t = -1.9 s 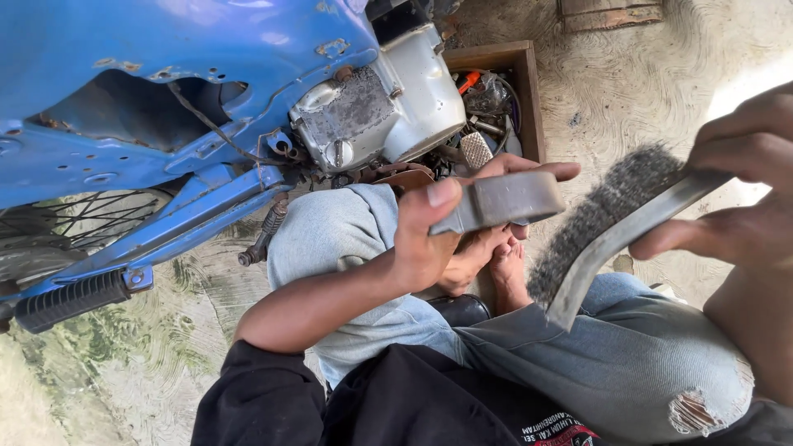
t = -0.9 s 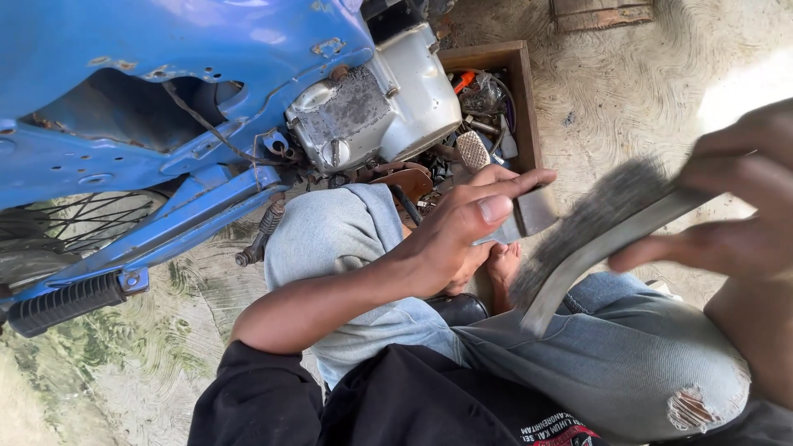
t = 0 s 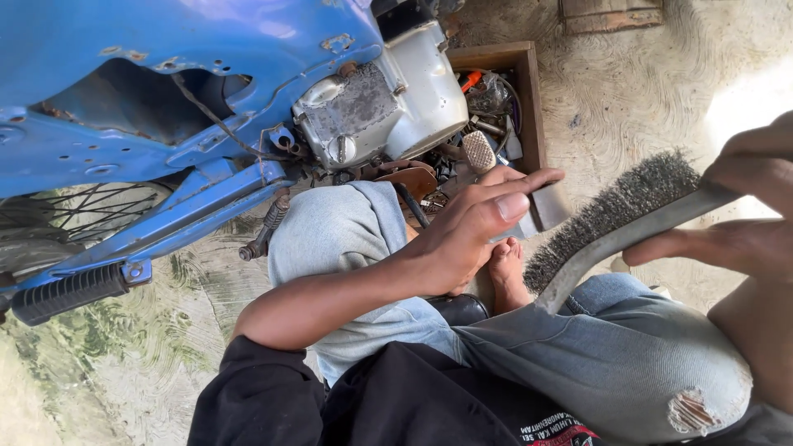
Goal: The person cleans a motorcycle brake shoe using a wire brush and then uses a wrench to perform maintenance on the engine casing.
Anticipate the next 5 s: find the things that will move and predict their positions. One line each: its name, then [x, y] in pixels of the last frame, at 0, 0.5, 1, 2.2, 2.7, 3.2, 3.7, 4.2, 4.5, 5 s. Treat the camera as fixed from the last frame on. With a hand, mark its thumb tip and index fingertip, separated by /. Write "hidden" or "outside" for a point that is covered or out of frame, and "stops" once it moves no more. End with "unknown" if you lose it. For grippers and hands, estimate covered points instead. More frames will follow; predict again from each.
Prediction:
curved metal brake shoe: [540, 209] [528, 198] [536, 209] [509, 174] [526, 195] [522, 172] stops
wire brush with red handle: [622, 223] [638, 220] [611, 245] [718, 129] [610, 171] [660, 157] [606, 181] [605, 179] [607, 179] [601, 184]
left hand: [516, 199]/[557, 176] [488, 177]/[530, 207] [496, 186]/[540, 221] [499, 230]/[540, 148] [534, 268]/[529, 136] [533, 249]/[510, 117] [527, 241]/[494, 106] [535, 249]/[492, 107] [536, 250]/[492, 106] [547, 247]/[485, 103]
right hand: [608, 257]/[689, 196] [651, 235]/[704, 168] [630, 259]/[675, 180] [743, 154]/[676, 183] [631, 196]/[651, 233] [676, 190]/[663, 221] [635, 206]/[641, 222] [629, 200]/[638, 223] [629, 200]/[635, 215] [623, 202]/[635, 219]

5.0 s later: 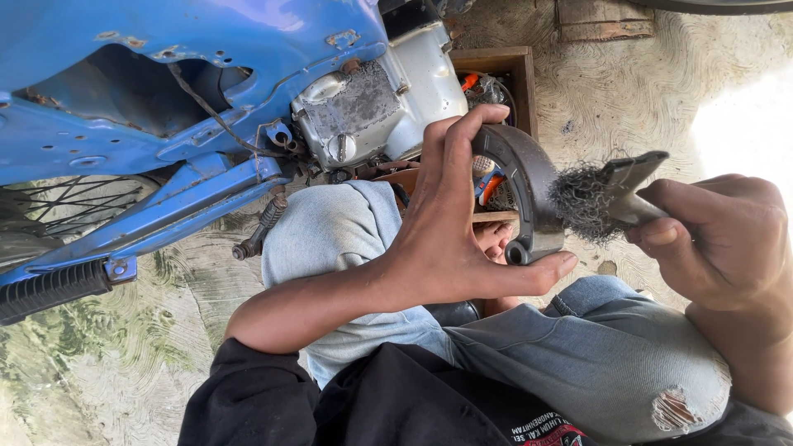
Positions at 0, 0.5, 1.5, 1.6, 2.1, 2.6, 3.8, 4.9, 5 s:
curved metal brake shoe: [533, 183] [528, 186] [540, 191] [537, 193] [513, 167] [538, 184] [551, 203] [530, 173] [528, 172]
wire brush with red handle: [610, 198] [599, 177] [655, 195] [624, 207] [674, 169] [645, 201] [619, 93] [600, 141] [587, 136]
left hand: [556, 261]/[503, 112] [554, 264]/[495, 111] [550, 274]/[523, 124] [548, 273]/[525, 126] [529, 250]/[494, 93] [497, 171]/[543, 208] [488, 159]/[565, 231] [445, 146]/[556, 192] [442, 149]/[551, 195]
right hand: [632, 218]/[640, 234] [629, 206]/[649, 237] [655, 215]/[643, 250] [634, 219]/[620, 239] [674, 202]/[655, 235] [650, 207]/[637, 218] [644, 156]/[635, 206] [629, 192]/[625, 238] [633, 195]/[626, 237]

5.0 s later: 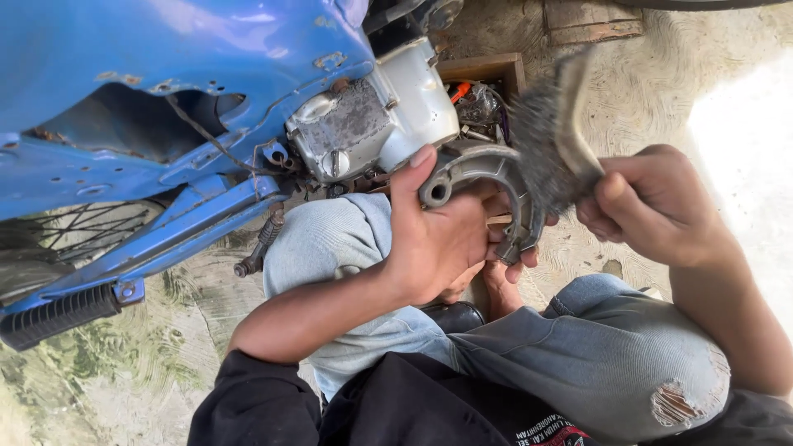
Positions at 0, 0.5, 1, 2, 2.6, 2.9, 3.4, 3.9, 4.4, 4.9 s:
curved metal brake shoe: [506, 173] [493, 153] [472, 142] [423, 109] [415, 107] stops
wire brush with red handle: [560, 136] [620, 84] [535, 114] [497, 186] [498, 195] [521, 166] [493, 204] [505, 177] [508, 176] [492, 202]
left hand: [422, 157]/[530, 195] [417, 163]/[530, 148] [391, 157]/[482, 148] [328, 131]/[445, 99] [316, 126]/[448, 93] [323, 131]/[431, 93] [324, 129]/[446, 93] stops
right hand: [606, 190]/[606, 230] [625, 159]/[626, 208] [577, 166]/[587, 211] [554, 211]/[580, 239] [558, 221]/[589, 247] [566, 204]/[590, 234] [552, 223]/[581, 247] [560, 211]/[584, 239] [563, 212]/[583, 238] [556, 222]/[573, 243]

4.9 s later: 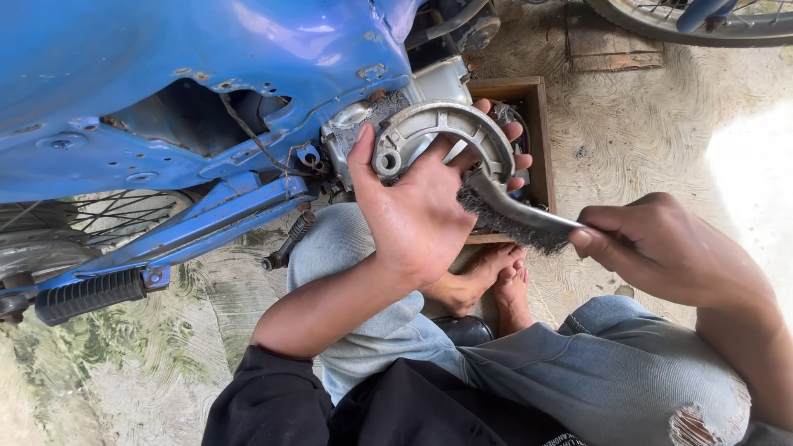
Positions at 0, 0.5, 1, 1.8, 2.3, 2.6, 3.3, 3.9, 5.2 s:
wire brush with red handle: [515, 214] [523, 195] [540, 188] [518, 197] [539, 183] [544, 184] [532, 191] [545, 171] [548, 175]
left hand: [366, 131]/[484, 107] [360, 132]/[484, 105] [362, 131]/[484, 103] [361, 135]/[484, 111] [361, 135]/[475, 111] [366, 136]/[472, 117] [368, 135]/[471, 127] [368, 134]/[462, 134] [377, 134]/[467, 133]
right hand: [579, 239]/[594, 261] [582, 232]/[602, 258] [590, 229]/[603, 252] [579, 229]/[594, 247] [586, 223]/[604, 248] [594, 218]/[604, 242] [586, 223]/[599, 247] [589, 212]/[603, 234] [588, 218]/[608, 252]

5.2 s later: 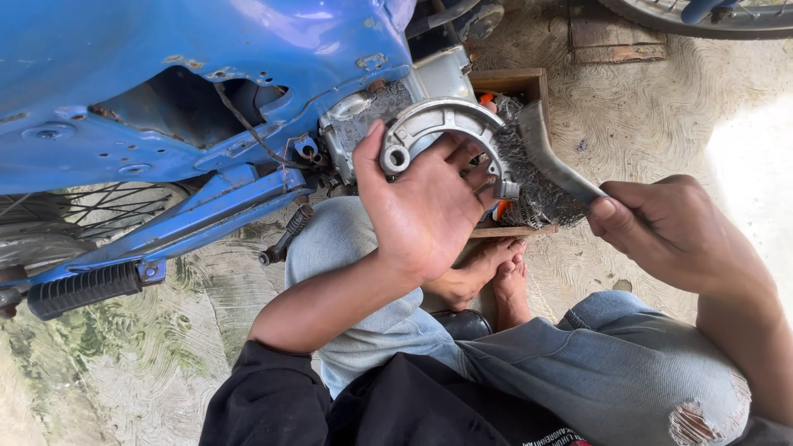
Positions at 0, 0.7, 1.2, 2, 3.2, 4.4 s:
curved metal brake shoe: [461, 116] [469, 123] [481, 134] [558, 270] [464, 253] [442, 200]
wire brush with red handle: [550, 171] [523, 197] [549, 174] [590, 128] [598, 152] [533, 144]
left hand: [377, 129]/[469, 128] [388, 131]/[488, 122] [414, 140]/[494, 119] [535, 193]/[579, 256] [432, 224]/[448, 208] [405, 117]/[426, 123]
right hand: [591, 215]/[611, 249] [580, 226]/[600, 250] [589, 222]/[600, 247] [565, 250]/[597, 230] [545, 276]/[573, 248] [551, 201]/[565, 225]

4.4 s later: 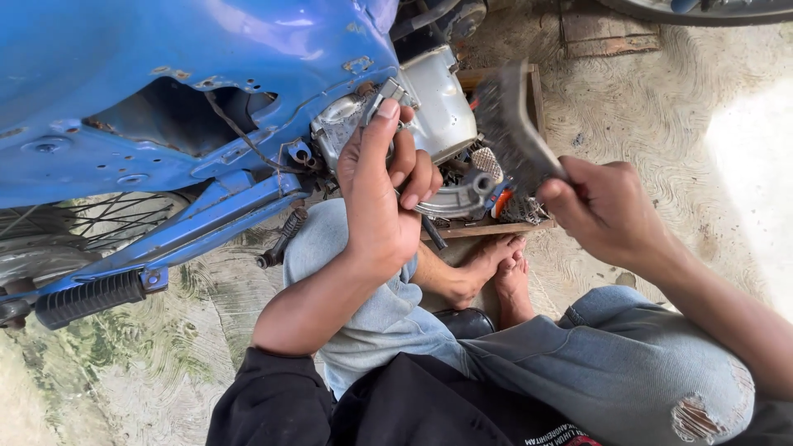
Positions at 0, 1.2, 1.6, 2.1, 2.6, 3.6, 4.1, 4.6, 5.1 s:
curved metal brake shoe: [428, 196] [394, 138] [374, 134] [394, 137] [407, 102] [413, 127] [415, 137] [435, 135] [434, 138]
wire brush with red handle: [520, 136] [483, 156] [475, 152] [493, 120] [531, 102] [518, 58] [499, 62] [501, 64] [487, 102]
left hand: [387, 115]/[408, 120] [411, 53]/[427, 61] [364, 58]/[378, 78] [365, 43]/[392, 69] [400, 38]/[415, 68] [392, 81]/[369, 109] [397, 105]/[338, 146] [448, 141]/[398, 96] [420, 158]/[429, 127]
right hand: [540, 192]/[557, 216] [524, 171]/[531, 165] [519, 167]/[538, 186] [532, 153]/[528, 168] [553, 163]/[546, 169] [465, 143]/[489, 106] [467, 145]/[495, 122] [476, 142]/[493, 118] [534, 128]/[549, 135]

